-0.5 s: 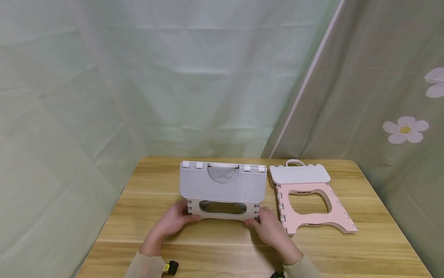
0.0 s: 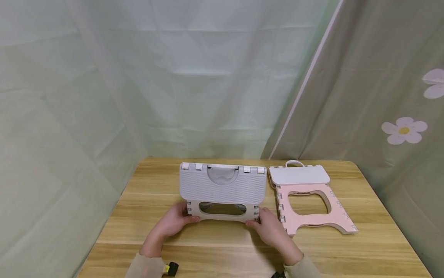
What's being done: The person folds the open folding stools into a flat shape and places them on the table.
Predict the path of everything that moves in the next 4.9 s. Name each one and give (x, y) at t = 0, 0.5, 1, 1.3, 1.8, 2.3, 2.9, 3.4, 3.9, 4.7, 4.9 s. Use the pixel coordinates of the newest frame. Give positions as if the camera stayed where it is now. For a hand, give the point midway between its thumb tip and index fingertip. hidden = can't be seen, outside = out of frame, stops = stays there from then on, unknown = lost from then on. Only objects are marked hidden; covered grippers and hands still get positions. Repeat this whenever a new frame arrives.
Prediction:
left hand: (191, 214) (192, 213) (192, 213) (192, 213) (192, 214) (192, 212) (192, 213) (192, 213) (187, 204) (189, 208) (189, 208)

